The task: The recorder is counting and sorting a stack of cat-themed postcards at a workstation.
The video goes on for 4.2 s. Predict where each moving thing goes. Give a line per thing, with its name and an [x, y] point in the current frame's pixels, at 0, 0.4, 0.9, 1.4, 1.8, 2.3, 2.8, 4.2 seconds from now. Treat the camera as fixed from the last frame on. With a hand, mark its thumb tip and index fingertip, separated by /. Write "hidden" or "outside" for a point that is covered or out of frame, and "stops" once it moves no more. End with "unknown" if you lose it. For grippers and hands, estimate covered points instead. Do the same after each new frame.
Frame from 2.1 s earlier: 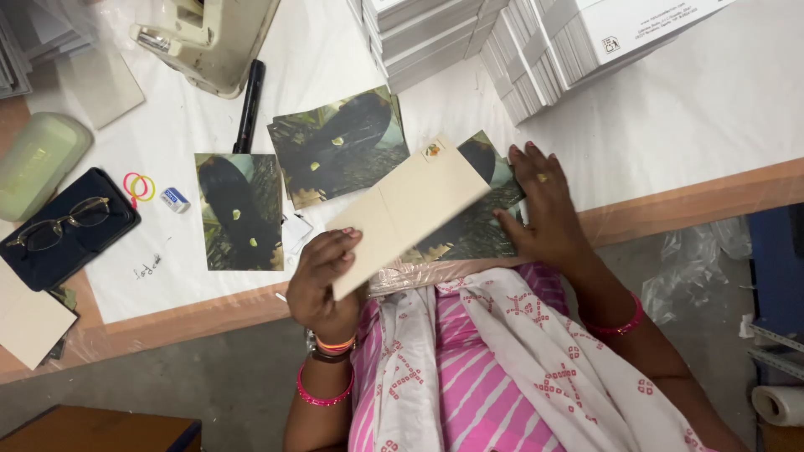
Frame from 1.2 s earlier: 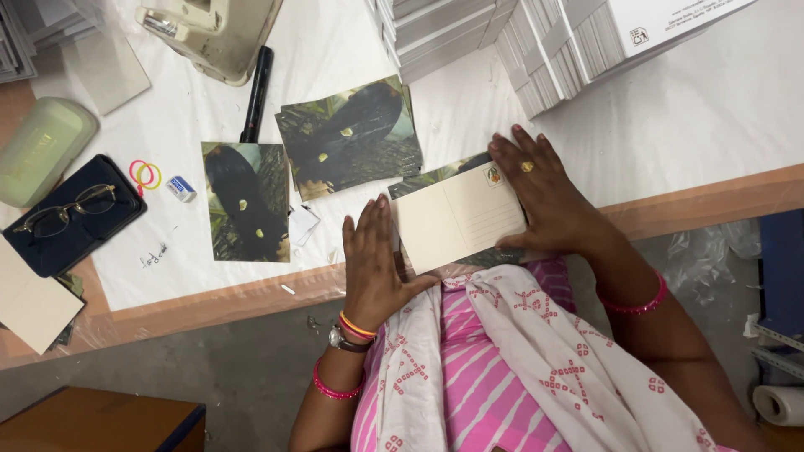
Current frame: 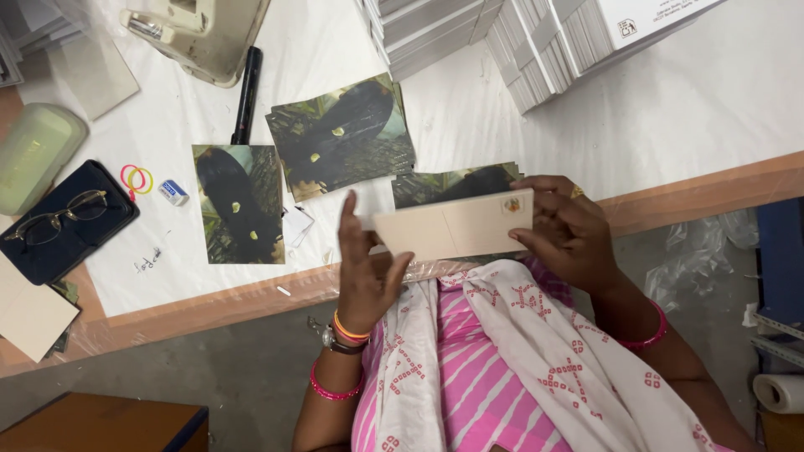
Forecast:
black cat postcard: [452, 226] [471, 265] [469, 280] [457, 230] [462, 220] [460, 217] [464, 226] [342, 128]
left hand: [413, 258]/[377, 212] [394, 265]/[411, 256] [420, 269]/[417, 268] [426, 254]/[384, 213] [383, 236]/[373, 211] [339, 211]/[270, 122] [422, 270]/[419, 215] [340, 200]/[291, 95]
right hand: [512, 232]/[518, 202] [531, 257]/[534, 265] [525, 267]/[528, 269] [513, 241]/[521, 190] [525, 212]/[533, 172] [488, 261]/[486, 180] [492, 276]/[492, 192] [477, 249]/[492, 163]

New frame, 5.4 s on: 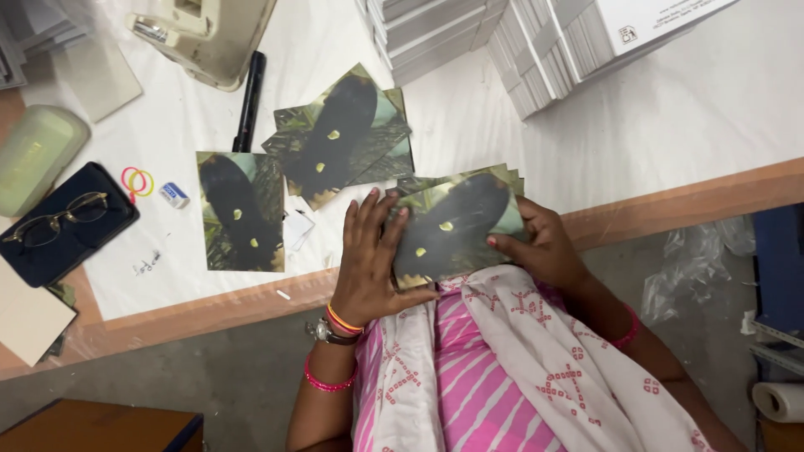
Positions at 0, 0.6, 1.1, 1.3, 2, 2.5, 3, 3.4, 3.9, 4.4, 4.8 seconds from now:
left hand: [442, 296]/[406, 206] [436, 277]/[420, 230] [468, 273]/[435, 210] [460, 293]/[441, 230] [453, 266]/[406, 201] [451, 266]/[405, 202] [451, 266]/[404, 201] [451, 266]/[404, 200] [449, 269]/[403, 202] [433, 277]/[404, 201] [422, 250]/[398, 195]
right hand: [493, 239]/[485, 209] [466, 274]/[465, 222] [465, 266]/[465, 228] [465, 266]/[463, 225] [463, 265]/[467, 215] [478, 271]/[495, 211] [479, 280]/[488, 225] [456, 273]/[455, 216] [442, 239]/[450, 178] [470, 252]/[477, 182] [489, 226]/[501, 180]

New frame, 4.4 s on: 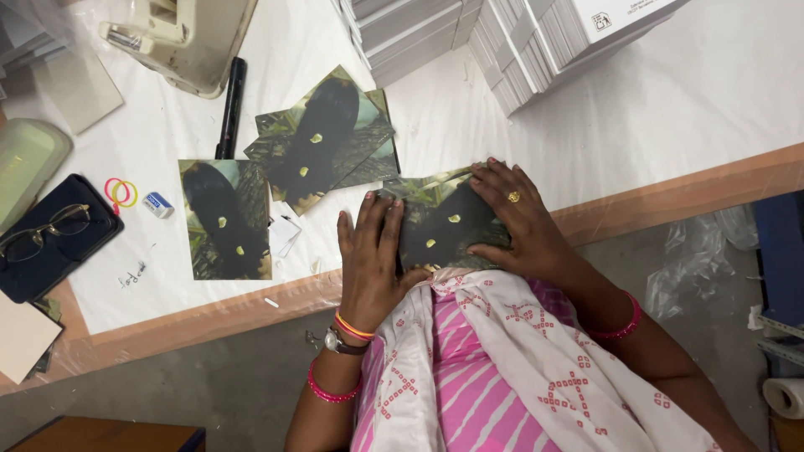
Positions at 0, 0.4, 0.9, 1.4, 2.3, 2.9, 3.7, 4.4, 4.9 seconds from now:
left hand: [430, 277]/[397, 201] [417, 251]/[391, 196] [392, 270]/[402, 239] [467, 287]/[459, 237] [403, 242]/[368, 210] [432, 276]/[400, 227] stops
right hand: [467, 251]/[471, 179] [484, 224]/[495, 176] [509, 245]/[509, 242] [505, 248]/[501, 243] [461, 244]/[469, 169] [442, 283]/[432, 229] [437, 287]/[428, 237] [434, 279]/[415, 226] [439, 278]/[432, 220]

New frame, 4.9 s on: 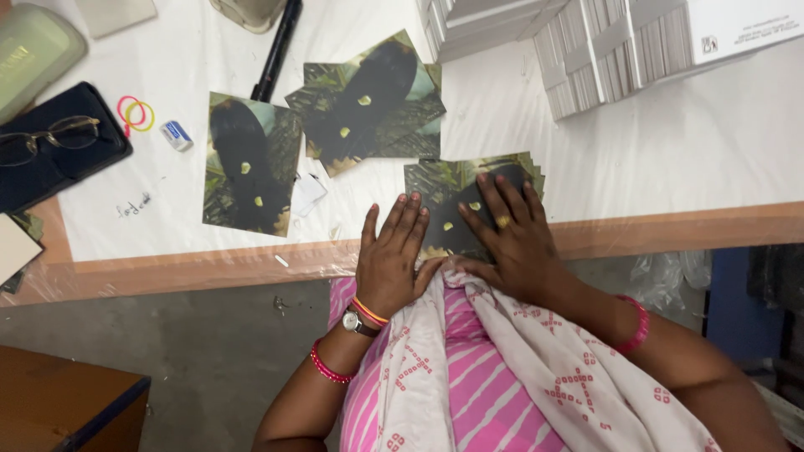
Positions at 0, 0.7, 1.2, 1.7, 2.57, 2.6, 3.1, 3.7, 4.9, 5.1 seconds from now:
left hand: [442, 260]/[424, 208] [443, 257]/[423, 209] [438, 261]/[421, 203] [437, 260]/[405, 192] [438, 261]/[436, 225] [438, 262]/[438, 229] [438, 271]/[430, 225] [470, 284]/[449, 212] [431, 254]/[427, 235] [432, 255]/[427, 235]
right hand: [456, 265]/[462, 205] [459, 263]/[455, 205] [491, 276]/[472, 221] [466, 283]/[452, 225] [443, 248]/[466, 167] [444, 250]/[466, 167] [442, 248]/[466, 165] [441, 250]/[465, 166] [472, 234]/[478, 194] [491, 230]/[507, 187]

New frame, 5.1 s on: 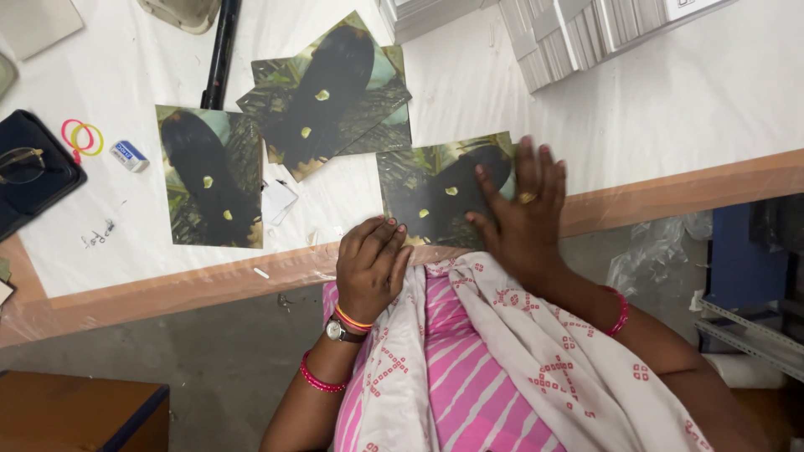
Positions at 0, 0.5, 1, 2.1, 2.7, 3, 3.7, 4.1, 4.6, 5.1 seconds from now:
left hand: [409, 246]/[402, 227] [406, 244]/[402, 226] [407, 245]/[401, 227] [400, 243]/[400, 232] [404, 243]/[398, 232] [405, 244]/[400, 232] [421, 257]/[403, 218] [427, 259]/[406, 210] stops
right hand: [468, 214]/[479, 167] [497, 189]/[522, 135] [430, 222]/[443, 161] [394, 250]/[393, 191] [395, 232]/[389, 182] [420, 199]/[422, 148] [445, 194]/[447, 163] [498, 163]/[506, 159] [477, 157]/[485, 158] [415, 176]/[421, 176]

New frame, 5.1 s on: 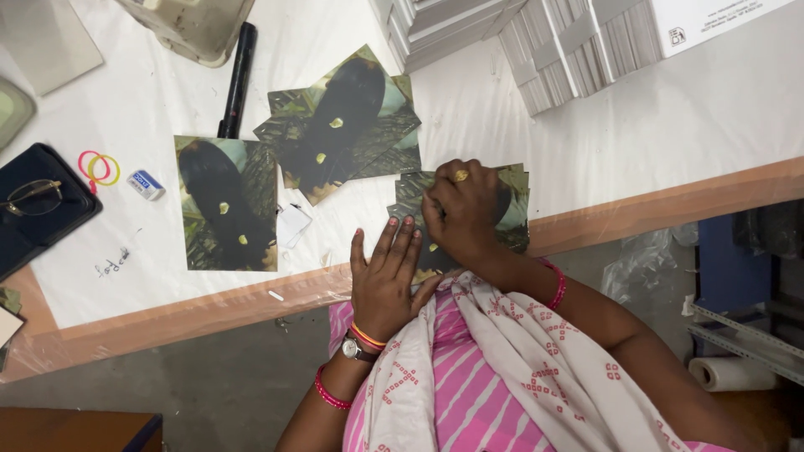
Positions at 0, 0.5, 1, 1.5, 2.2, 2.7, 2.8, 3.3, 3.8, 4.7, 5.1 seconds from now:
black cat postcard: [456, 225] [459, 223] [458, 225] [455, 223] [456, 222] [455, 220] [455, 219] [456, 206] [457, 208] stops
left hand: [440, 275]/[417, 232] [440, 275]/[414, 238] [439, 271]/[416, 232] [439, 270]/[416, 232] [438, 269]/[415, 232] [437, 268]/[414, 229] [439, 268]/[415, 229] [445, 265]/[418, 217] [446, 265]/[420, 220] [437, 282]/[423, 221] [445, 270]/[399, 204]
right hand: [426, 197]/[432, 197] [391, 210]/[396, 204] [440, 225]/[439, 187] [513, 176]/[507, 164] [516, 201]/[516, 193] [523, 243]/[527, 236] [525, 247]/[529, 240] [499, 221]/[506, 193] [493, 227]/[499, 226] [513, 229]/[522, 233] [470, 247]/[478, 223]

